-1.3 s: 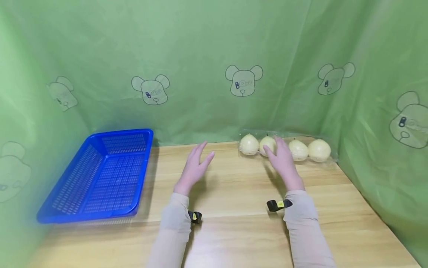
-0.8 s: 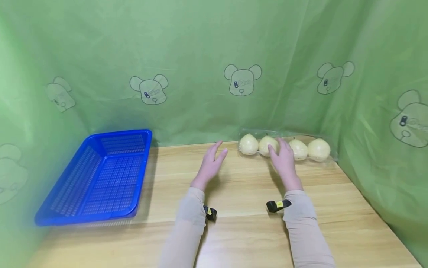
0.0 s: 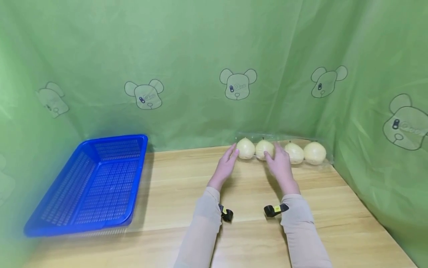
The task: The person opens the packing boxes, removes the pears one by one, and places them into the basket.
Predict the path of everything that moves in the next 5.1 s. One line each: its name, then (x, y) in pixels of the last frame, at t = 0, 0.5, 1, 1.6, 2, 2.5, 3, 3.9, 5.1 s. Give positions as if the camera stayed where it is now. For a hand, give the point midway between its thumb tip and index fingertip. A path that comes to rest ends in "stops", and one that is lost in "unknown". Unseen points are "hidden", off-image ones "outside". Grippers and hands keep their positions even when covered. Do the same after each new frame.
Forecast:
clear plastic clamshell box: (255, 147) (253, 148) (246, 149) (239, 152) (233, 154) (225, 158) (215, 161) (210, 163) (212, 162)
pale yellow pear: (245, 149) (243, 149) (237, 151) (230, 154) (224, 157) (215, 160) (205, 163) (201, 166) (201, 167)
left hand: (246, 145) (244, 146) (236, 148) (225, 151) (216, 152) (205, 153) (195, 155) (193, 158) (196, 158)

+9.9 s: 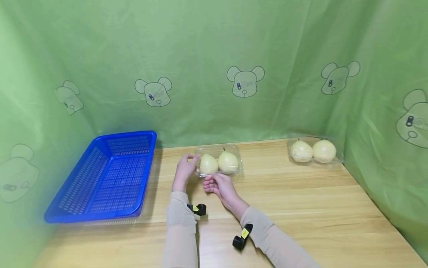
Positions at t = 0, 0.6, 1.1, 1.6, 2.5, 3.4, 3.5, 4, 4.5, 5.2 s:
left hand: (209, 155) (210, 156) (208, 155) (211, 159) (210, 160) (217, 158) (220, 159) stops
right hand: (219, 176) (219, 175) (219, 175) (229, 175) (254, 166) (252, 161) stops

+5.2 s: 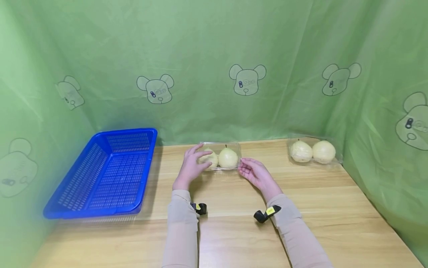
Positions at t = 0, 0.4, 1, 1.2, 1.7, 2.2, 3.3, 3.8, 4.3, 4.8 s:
left hand: (222, 157) (222, 156) (222, 156) (222, 156) (219, 151) (217, 149) (206, 141) (205, 138) (206, 141) (206, 144)

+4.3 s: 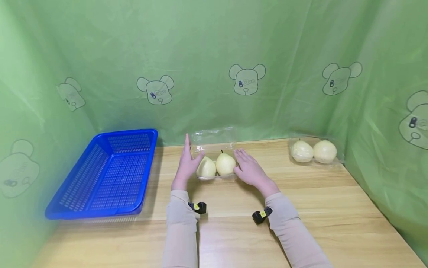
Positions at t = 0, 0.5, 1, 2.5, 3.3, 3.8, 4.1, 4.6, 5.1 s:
left hand: (206, 142) (207, 145) (207, 146) (209, 149) (209, 146) (215, 149) (220, 155) (223, 162) (226, 164)

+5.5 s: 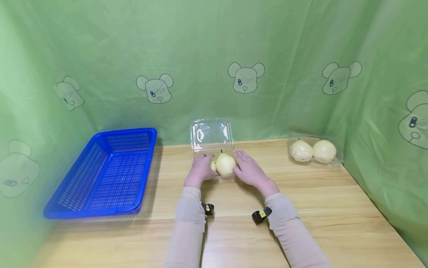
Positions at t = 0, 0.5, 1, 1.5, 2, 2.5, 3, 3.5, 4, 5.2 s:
pale yellow pear: (209, 167) (208, 166) (207, 164) (207, 162) (200, 156) (200, 150) (194, 141) (183, 134) (170, 130) (141, 130)
left hand: (227, 164) (227, 163) (224, 156) (223, 153) (216, 148) (216, 142) (211, 135) (200, 131) (188, 127) (159, 127)

